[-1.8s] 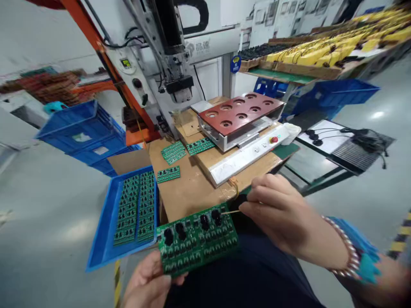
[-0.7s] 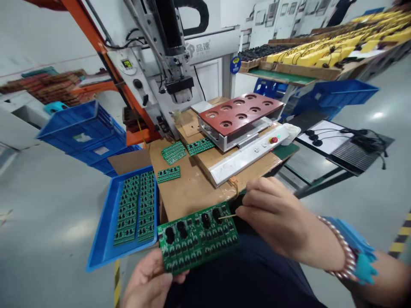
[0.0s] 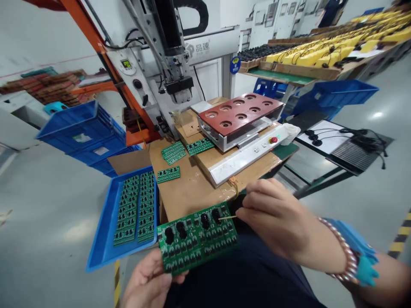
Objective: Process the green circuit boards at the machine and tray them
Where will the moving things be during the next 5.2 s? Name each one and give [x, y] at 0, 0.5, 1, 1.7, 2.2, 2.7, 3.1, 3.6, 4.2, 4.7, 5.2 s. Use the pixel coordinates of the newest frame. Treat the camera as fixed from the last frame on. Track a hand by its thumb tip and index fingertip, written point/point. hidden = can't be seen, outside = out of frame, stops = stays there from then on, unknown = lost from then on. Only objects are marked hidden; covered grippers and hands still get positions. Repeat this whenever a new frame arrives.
green circuit board: [198, 238] [196, 236] [196, 237] [191, 207] [196, 205] stops
green circuit board: [169, 175] [169, 175] [169, 175] [169, 175] [169, 175] [171, 180] [175, 188] [210, 233] [213, 236] [221, 242] [222, 241]
thin wooden stick: [227, 217] [230, 216] [229, 211] [233, 195] [221, 184] [217, 183] [204, 195] [207, 224] [207, 222] [207, 217] [207, 219]
left hand: [175, 271]/[178, 252] [173, 268]/[175, 249] [172, 269]/[175, 249] [182, 220]/[182, 214] [165, 198]/[166, 199] unknown
right hand: [252, 219]/[244, 225] [255, 218]/[246, 223] [254, 213]/[246, 220] [247, 196]/[241, 197] [234, 186]/[229, 185] [227, 184]/[223, 184] [219, 197]/[210, 196] [229, 223]/[217, 224] [227, 217]/[219, 223] [218, 203]/[219, 212] [220, 204]/[222, 214]

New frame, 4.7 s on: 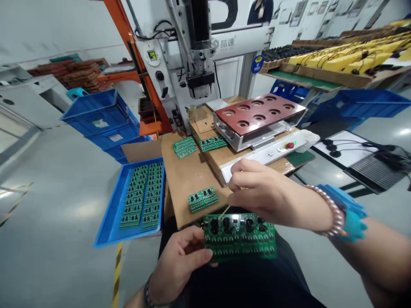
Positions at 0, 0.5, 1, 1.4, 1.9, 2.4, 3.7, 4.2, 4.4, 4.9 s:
green circuit board: [240, 238] [240, 237] [239, 237] [236, 233] [232, 233] [230, 231] [230, 231] [215, 226] [211, 228] [224, 235]
thin wooden stick: [225, 212] [225, 214] [223, 213] [223, 214] [220, 220] [222, 225] [220, 227] [218, 226] [217, 225] [215, 224]
left hand: [214, 252]/[214, 245] [215, 253]/[214, 246] [214, 251]/[213, 244] [213, 251]/[209, 246] [213, 251]/[206, 245] [212, 248]/[208, 241] [211, 249]/[207, 243] [207, 266]/[206, 245] [206, 273]/[203, 247] [205, 253]/[203, 243]
right hand: [238, 200]/[237, 209] [240, 201]/[240, 211] [240, 203]/[244, 214] [240, 215]/[245, 223] [241, 224]/[240, 228] [242, 231]/[238, 230] [235, 230]/[229, 228] unknown

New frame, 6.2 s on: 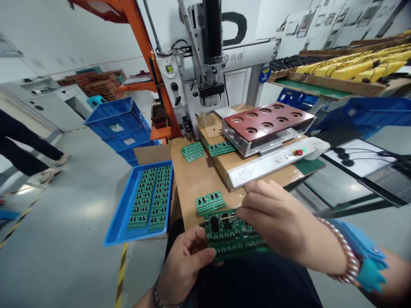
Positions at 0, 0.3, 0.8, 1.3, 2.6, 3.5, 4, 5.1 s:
thin wooden stick: [228, 217] [230, 222] [232, 215] [235, 214] [235, 222] [236, 225] [241, 222] [239, 217]
left hand: [216, 251]/[215, 245] [216, 249]/[213, 243] [214, 247]/[210, 243] [213, 247]/[208, 243] [215, 249]/[209, 240] stops
right hand: [250, 219]/[241, 221] [254, 226]/[243, 228] [255, 219]/[243, 221] [259, 216]/[249, 222] [258, 225]/[247, 225] [257, 228]/[248, 228] [263, 224]/[250, 224] [263, 224]/[257, 228]

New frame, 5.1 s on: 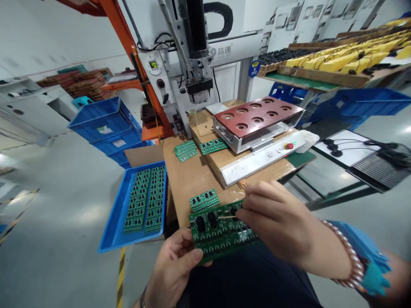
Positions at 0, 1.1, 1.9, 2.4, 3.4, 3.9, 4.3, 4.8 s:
thin wooden stick: [227, 217] [243, 213] [246, 212] [242, 208] [244, 214] stops
left hand: [204, 250]/[202, 241] [198, 249]/[197, 240] [198, 249]/[198, 242] [198, 250]/[196, 243] [198, 250]/[196, 242] stops
right hand: [251, 223]/[246, 227] [270, 216]/[255, 218] [273, 217]/[257, 217] [267, 211]/[257, 215] [270, 218]/[255, 219] [272, 219]/[256, 220] [273, 219]/[257, 220] [274, 221]/[259, 223]

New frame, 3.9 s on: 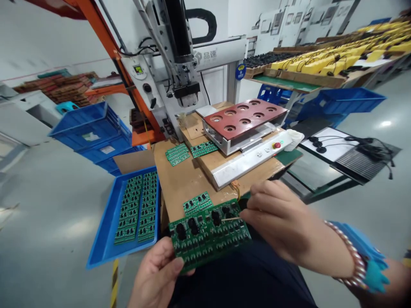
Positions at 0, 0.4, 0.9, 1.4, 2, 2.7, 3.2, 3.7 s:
thin wooden stick: [231, 218] [231, 219] [231, 220] [230, 213] [230, 211] [229, 211] [230, 218] [237, 210]
right hand: [256, 221]/[242, 222] [257, 221]/[243, 222] [258, 222]/[245, 225] [254, 214]/[245, 219] [252, 211]/[243, 216] [252, 211]/[241, 214] [257, 221]/[241, 223] [260, 211]/[249, 214]

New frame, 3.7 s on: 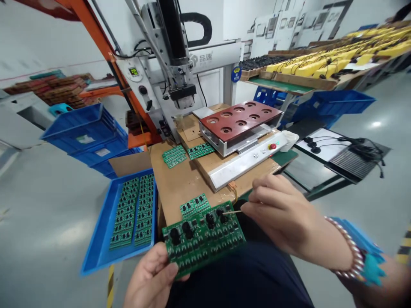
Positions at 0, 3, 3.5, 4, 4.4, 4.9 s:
thin wooden stick: [232, 212] [240, 213] [234, 214] [236, 219] stops
right hand: [256, 213]/[245, 216] [256, 210]/[256, 217] [254, 216]/[252, 221] stops

